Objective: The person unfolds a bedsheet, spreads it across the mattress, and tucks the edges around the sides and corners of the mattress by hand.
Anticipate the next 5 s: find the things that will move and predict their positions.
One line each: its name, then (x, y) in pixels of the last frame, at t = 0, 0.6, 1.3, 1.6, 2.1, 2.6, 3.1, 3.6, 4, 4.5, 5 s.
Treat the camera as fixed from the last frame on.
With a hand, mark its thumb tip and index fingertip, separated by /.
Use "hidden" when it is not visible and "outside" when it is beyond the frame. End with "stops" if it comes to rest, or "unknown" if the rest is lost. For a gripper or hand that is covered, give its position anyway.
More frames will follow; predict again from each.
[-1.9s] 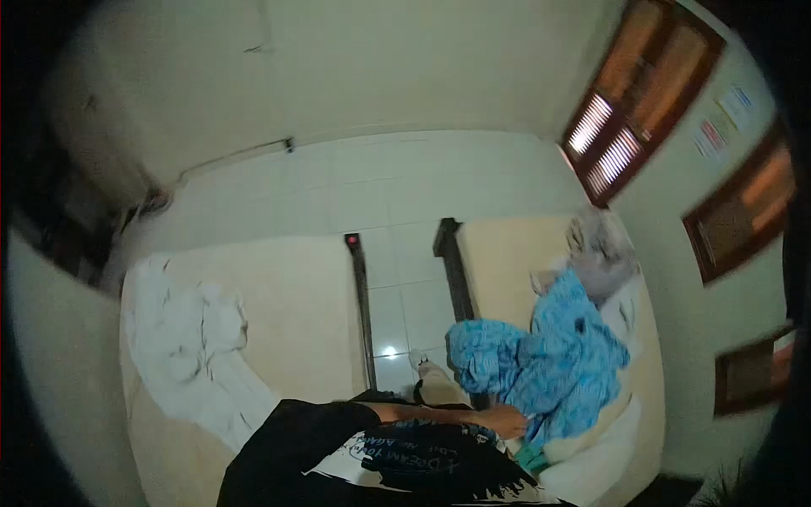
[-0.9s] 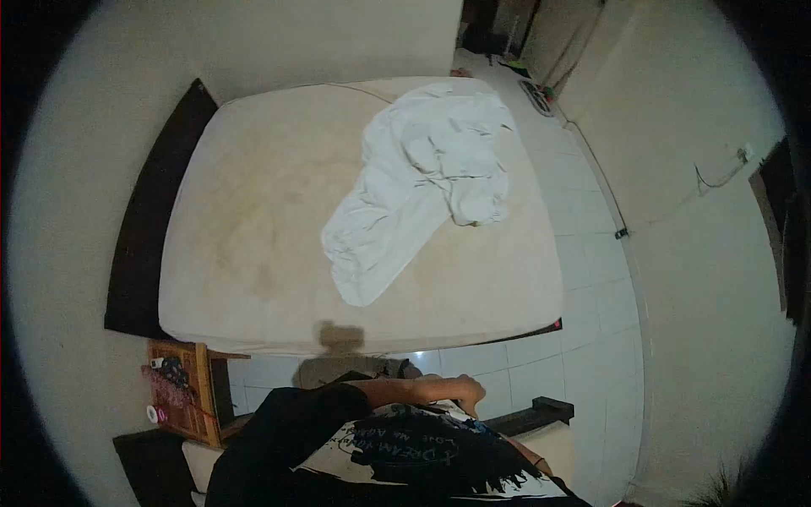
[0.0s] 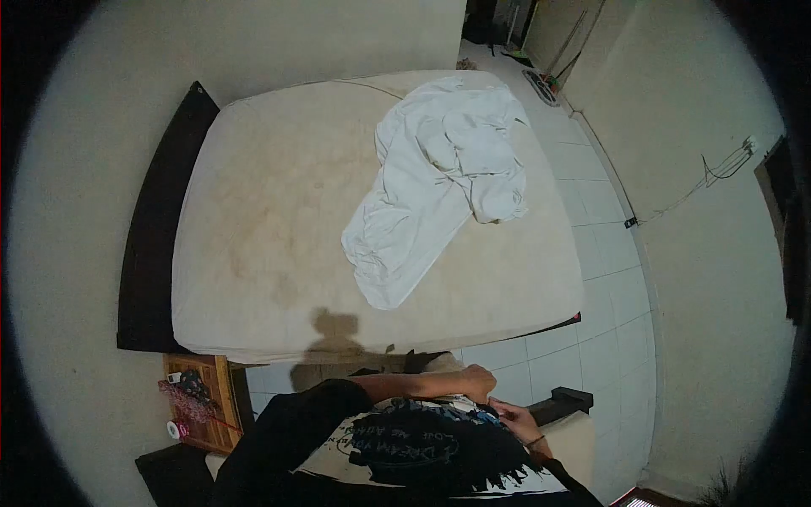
left hand: (485, 403)/(477, 388) (501, 396)/(491, 391) (360, 382)/(361, 378) (356, 391)/(358, 380) (379, 391)/(383, 373) (356, 398)/(360, 399) (361, 386)/(367, 389) (405, 354)/(407, 362) (442, 360)/(435, 363) (435, 356)/(432, 362) (385, 308)/(382, 314)
right hand: (497, 422)/(493, 401) (499, 399)/(498, 396) (524, 429)/(518, 427) (530, 422)/(523, 418) (530, 402)/(525, 401) (526, 373)/(525, 369) (530, 374)/(528, 369) (537, 360)/(537, 363) (521, 333)/(523, 338) (483, 335)/(485, 337) (454, 329)/(455, 331)

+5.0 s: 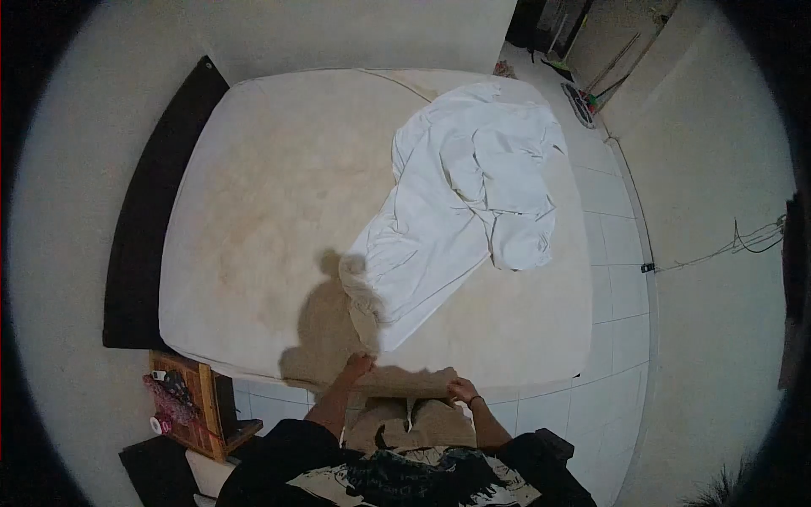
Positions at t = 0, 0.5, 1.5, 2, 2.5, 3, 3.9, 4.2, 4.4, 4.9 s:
white bedsheet: (450, 205) (448, 212) (476, 207) (495, 216) (510, 220) (511, 247) (516, 258) (520, 271) (520, 285) (529, 301)
left hand: (376, 358)/(372, 362) (361, 280)/(350, 284) (426, 284)/(425, 277) (471, 276)/(478, 289) (562, 286)/(557, 277) (523, 331)/(519, 324) (585, 344)/(589, 338) (529, 329)/(523, 323) (532, 323)/(527, 313) (546, 279)/(541, 272)
right hand: (446, 383)/(447, 384) (428, 356)/(428, 357) (489, 293)/(484, 284) (502, 372)/(491, 363) (574, 333)/(583, 319) (566, 317)/(561, 310) (579, 350)/(585, 340) (602, 392)/(598, 398) (653, 405)/(646, 411) (648, 391)/(654, 390)

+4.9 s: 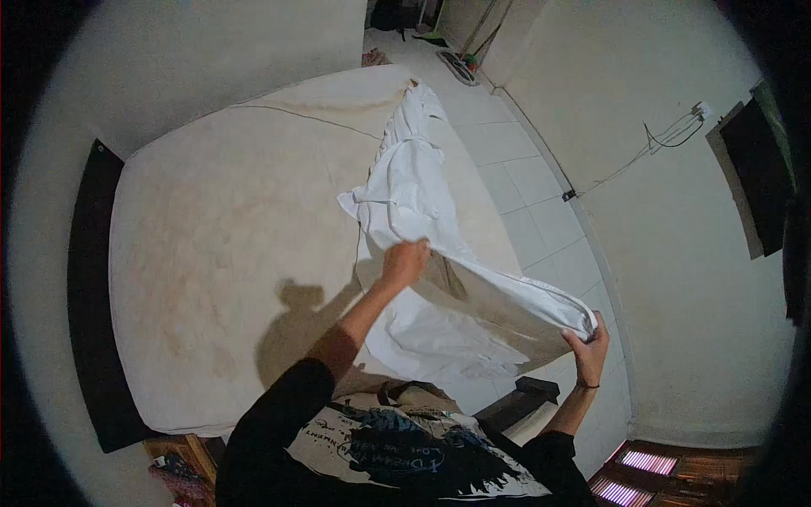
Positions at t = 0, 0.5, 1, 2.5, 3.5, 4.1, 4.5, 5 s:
white bedsheet: (437, 273) (406, 235) (352, 216) (308, 273) (302, 265) (315, 270) (302, 287) (289, 296)
left hand: (428, 251)/(423, 247) (296, 134)/(299, 135) (101, 152)/(106, 145) (263, 341)/(257, 330) (327, 335)/(313, 306) (224, 304)/(232, 304) (229, 304)/(228, 292) (234, 310)/(224, 311)
right hand: (567, 325)/(577, 320) (505, 311)/(506, 302) (542, 261)/(545, 252) (454, 327)/(449, 318) (331, 325)/(325, 302) (362, 311)/(367, 302) (349, 310)/(351, 302) (399, 269)/(397, 262)

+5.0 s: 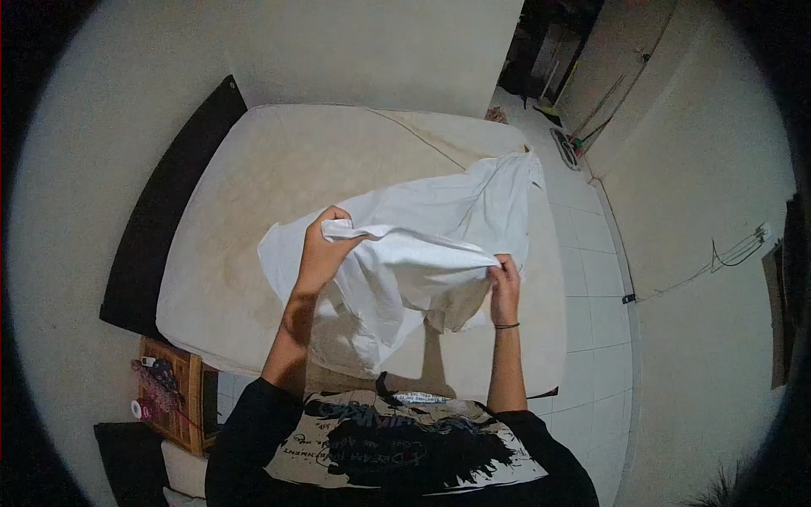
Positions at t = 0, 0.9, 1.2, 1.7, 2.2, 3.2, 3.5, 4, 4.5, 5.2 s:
white bedsheet: (405, 247) (392, 232) (377, 207) (416, 235) (415, 233) (419, 235) (421, 231) (408, 234) (400, 231) (417, 236)
left hand: (362, 234)/(352, 230) (263, 106)/(266, 97) (187, 40)/(189, 39) (397, 242)/(399, 215) (393, 240)/(391, 239) (350, 220)/(351, 220) (436, 277)/(436, 269) (305, 177)/(306, 180) (252, 154)/(253, 154) (298, 187)/(298, 188)
right hand: (490, 268)/(491, 263) (522, 261)/(522, 253) (521, 265)/(522, 257) (466, 262)/(467, 260) (445, 268)/(448, 267) (476, 276)/(477, 270) (453, 270)/(456, 263) (482, 287)/(482, 281) (519, 296)/(518, 290) (613, 277)/(612, 266)

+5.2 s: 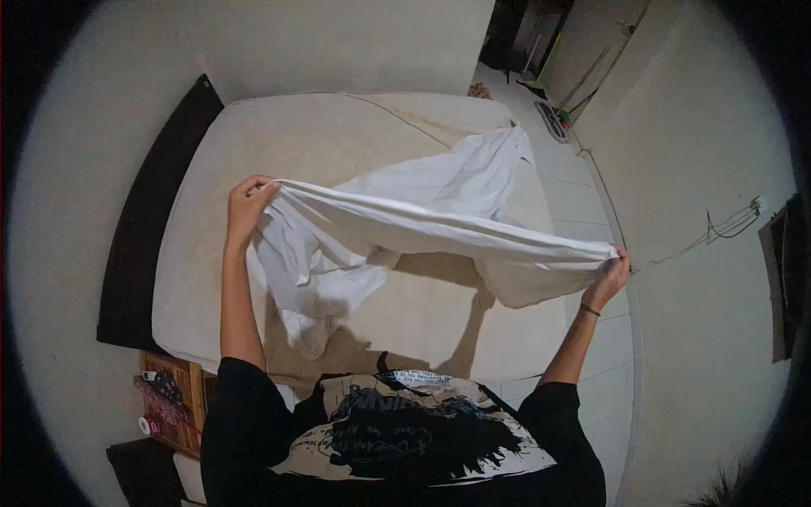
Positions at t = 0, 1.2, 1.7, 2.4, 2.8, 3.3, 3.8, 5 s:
white bedsheet: (405, 228) (398, 241) (401, 233) (360, 252) (300, 244) (312, 241) (358, 240) (326, 158)
left hand: (275, 187)/(275, 187) (309, 265)/(307, 260) (407, 267)/(405, 260) (345, 286)/(344, 280) (279, 298)/(280, 289) (290, 340)/(287, 344) (308, 320)/(292, 325) (271, 222)/(274, 232)
right hand: (614, 257)/(612, 246) (569, 248)/(568, 239) (440, 267)/(439, 262) (429, 277)/(431, 258) (319, 283)/(320, 277) (425, 303)/(418, 310) (348, 333)/(349, 329) (296, 222)/(290, 211)

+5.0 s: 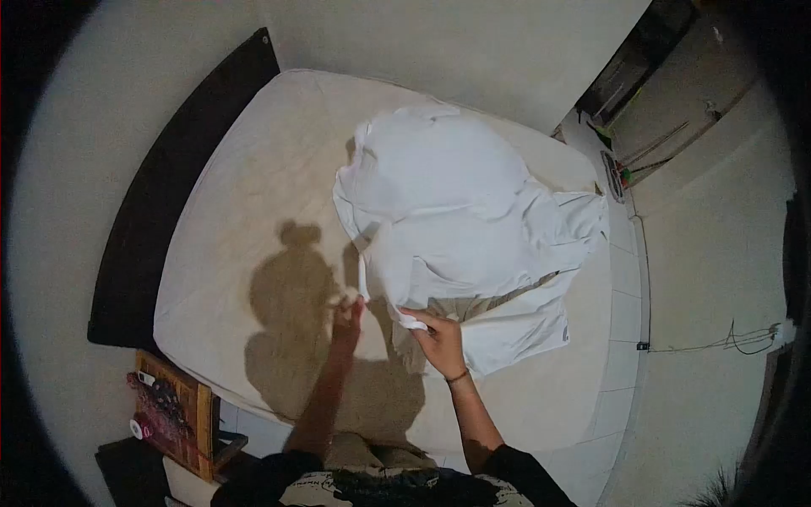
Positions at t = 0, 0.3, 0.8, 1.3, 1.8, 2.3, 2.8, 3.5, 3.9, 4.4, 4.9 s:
white bedsheet: (463, 234) (453, 247) (361, 302) (264, 313) (240, 322) (268, 303) (175, 314) (230, 308) (216, 306) (194, 312) (162, 318)
left hand: (360, 298)/(353, 298) (351, 306)/(353, 304) (117, 303)/(120, 297) (105, 311)/(106, 306) (127, 328)/(133, 326) (190, 378)/(199, 375) (101, 320)/(105, 313) (153, 343)/(160, 344) (157, 342)/(162, 345) (154, 352)/(155, 353) (150, 362)/(151, 365)
right hand: (414, 330)/(408, 313) (386, 374)/(382, 354) (531, 413)/(540, 409) (525, 463)/(544, 456) (182, 364)/(180, 350) (208, 412)/(210, 399) (219, 408)/(220, 400) (235, 416)/(239, 408) (164, 300)/(155, 280) (181, 272)/(181, 258) (139, 273)/(140, 269)

